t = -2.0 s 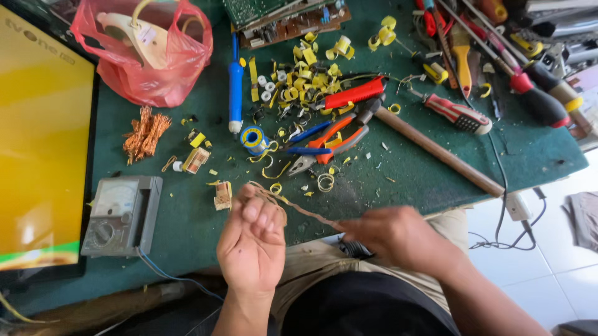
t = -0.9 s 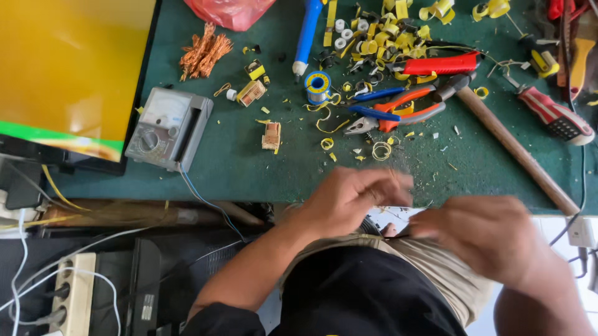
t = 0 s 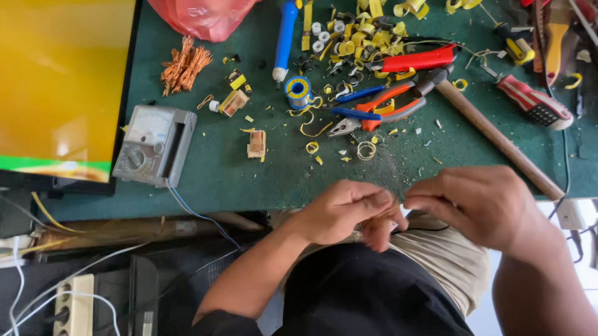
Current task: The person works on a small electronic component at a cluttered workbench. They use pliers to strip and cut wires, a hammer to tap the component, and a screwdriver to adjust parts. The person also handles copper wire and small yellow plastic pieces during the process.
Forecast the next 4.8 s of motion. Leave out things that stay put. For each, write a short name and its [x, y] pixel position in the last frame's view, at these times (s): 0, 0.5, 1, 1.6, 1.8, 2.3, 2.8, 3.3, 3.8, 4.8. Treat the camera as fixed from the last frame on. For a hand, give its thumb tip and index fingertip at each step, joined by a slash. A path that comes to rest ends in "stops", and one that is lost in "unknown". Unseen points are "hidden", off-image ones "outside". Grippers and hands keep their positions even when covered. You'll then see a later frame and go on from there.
coiled copper wire bundle: [385, 213] [392, 211] [324, 184] [385, 206] [383, 202] [388, 186] [370, 184] [380, 187] [368, 169] [370, 160]
left hand: [391, 199]/[404, 226] [379, 198]/[388, 229] [323, 194]/[336, 220] [374, 186]/[372, 210] [373, 180]/[375, 205] [386, 192]/[400, 199] [363, 191]/[368, 183] [365, 178]/[369, 190] [355, 163]/[365, 176] [366, 165]/[373, 175]
right hand: [415, 208]/[412, 199] [438, 200]/[430, 198] [409, 217]/[405, 204] [415, 189]/[402, 193] [420, 208]/[413, 153] [388, 202]/[377, 192] [399, 194]/[378, 169] [392, 191]/[377, 166] [381, 182]/[374, 155] [378, 191]/[385, 148]

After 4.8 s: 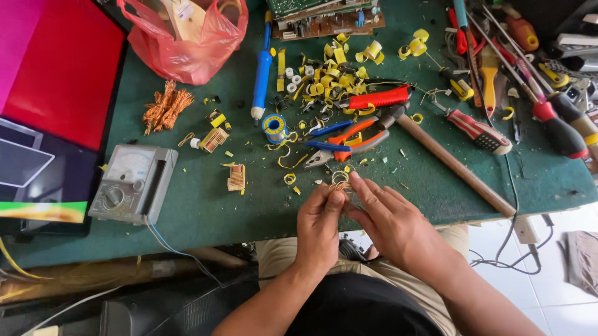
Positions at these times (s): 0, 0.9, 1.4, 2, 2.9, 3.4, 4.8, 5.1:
coiled copper wire bundle: [341, 189] [358, 211] [362, 211] [364, 203] [351, 198] [363, 195] [368, 197] [377, 230]
left hand: [338, 194]/[346, 204] [349, 216]/[362, 197] [359, 227]/[372, 194] [340, 201]/[342, 201] [350, 195]/[344, 203] [337, 198]/[338, 201] [342, 201]/[341, 202] [349, 229]/[357, 228]
right hand: [351, 219]/[353, 178] [366, 206]/[353, 205] [366, 212]/[359, 212] [359, 219]/[348, 187] [354, 206]/[350, 200] [362, 221]/[369, 167] [359, 234]/[352, 228] [371, 214]/[368, 211]

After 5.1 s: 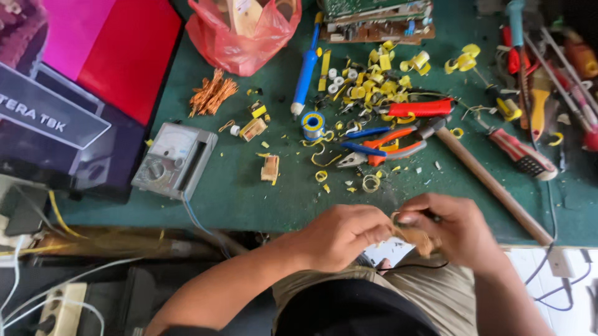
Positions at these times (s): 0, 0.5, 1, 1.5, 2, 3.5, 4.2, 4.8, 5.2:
coiled copper wire bundle: [411, 237] [389, 211] [415, 264] [426, 227] [424, 248] hidden hidden [227, 107] [227, 107]
left hand: [384, 231]/[391, 233] [374, 213]/[368, 218] [392, 256]/[383, 265] [396, 240]/[402, 235] [400, 268]/[411, 254] [265, 178]/[262, 174] [267, 181]/[270, 185] [258, 170]/[256, 180] [263, 169]/[262, 169]
right hand: [405, 222]/[402, 218] [386, 240]/[386, 236] [410, 250]/[404, 253] [408, 235]/[407, 225] [401, 265]/[401, 250] [423, 288]/[419, 277] [365, 280]/[362, 272] [344, 250]/[330, 237] unknown

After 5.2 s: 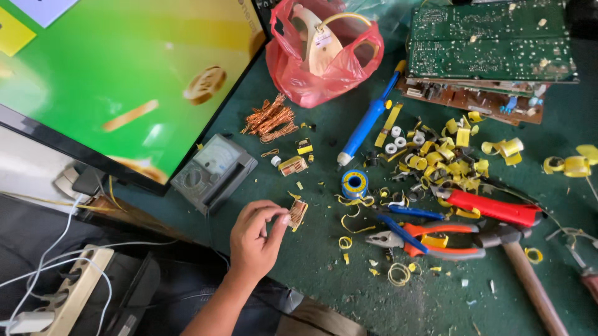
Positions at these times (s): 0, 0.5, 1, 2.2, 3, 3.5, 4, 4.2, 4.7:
small yellow-taped transformer: [305, 147] [305, 147] [305, 147] [305, 147] [305, 147] [311, 143] [303, 150] [304, 150] [328, 165]
left hand: [283, 217]/[282, 214] [277, 230]/[263, 204] [285, 216]/[269, 190] [271, 153]/[275, 148] [277, 143]/[291, 133] [302, 146]/[305, 132] [295, 156]/[300, 134] [300, 160]/[302, 141] [330, 179]/[327, 161]

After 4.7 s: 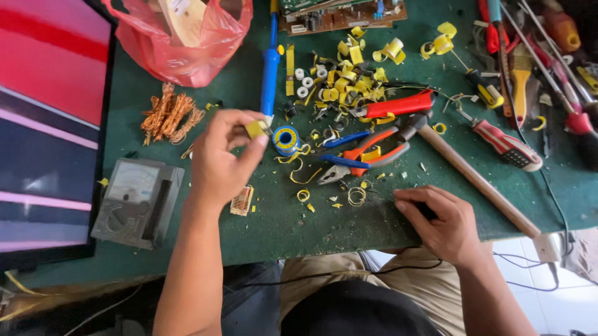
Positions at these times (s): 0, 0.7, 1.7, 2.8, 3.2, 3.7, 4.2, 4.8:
small yellow-taped transformer: [256, 129] [340, 197] [356, 209] [377, 211] stops
orange and grey pliers: [357, 162] [378, 197] [380, 197] stops
wooden-handled hammer: [472, 174] [472, 174] [472, 174] [476, 249] [439, 238] [486, 249] [436, 234] [467, 234]
left hand: [265, 140]/[253, 125] [343, 205]/[338, 192] [363, 218]/[358, 201] [377, 219]/[376, 199] [372, 218]/[373, 201] [385, 223]/[373, 201] [383, 223]/[373, 201] [377, 221]/[373, 198]
right hand: [398, 202]/[396, 195] [409, 214]/[398, 201] [411, 202]/[396, 200] [457, 252]/[453, 232] [446, 254]/[438, 227] [466, 256]/[459, 230] [445, 251]/[434, 222] [459, 241]/[463, 213]

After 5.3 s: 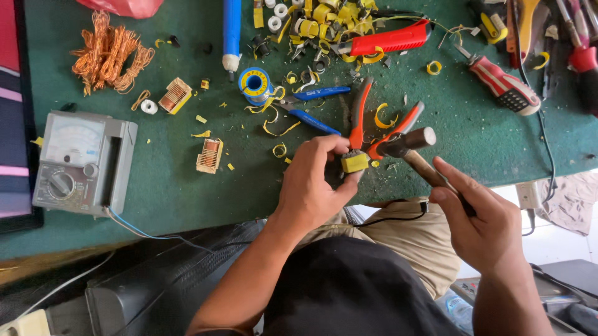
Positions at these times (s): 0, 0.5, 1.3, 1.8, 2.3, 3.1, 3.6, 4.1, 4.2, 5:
small yellow-taped transformer: [354, 162] [365, 158] [365, 164] [363, 165] [361, 164] [365, 161] [367, 153] [366, 161] stops
wooden-handled hammer: [439, 182] [433, 186] [445, 192] [441, 190] [434, 187] [474, 137] [508, 118] stops
red utility knife: [388, 40] [388, 40] [388, 40] [388, 40] [388, 40] [388, 40] [390, 28] [437, 100] [427, 153] [423, 171]
left hand: [356, 170]/[348, 142] [355, 169]/[363, 147] [369, 173]/[367, 150] [365, 173]/[363, 154] [362, 174]/[366, 152] [363, 173]/[367, 143] [374, 171]/[362, 151] [372, 175]/[363, 152] [373, 175]/[363, 152] [372, 170]/[365, 154]
right hand: [439, 193]/[444, 164] [436, 196]/[438, 169] [440, 200]/[449, 176] [436, 199]/[436, 178] [434, 203]/[428, 174] [474, 164]/[481, 142] [423, 53]/[400, 13] [415, 113]/[413, 73] [410, 165]/[401, 134] [422, 171]/[387, 164]

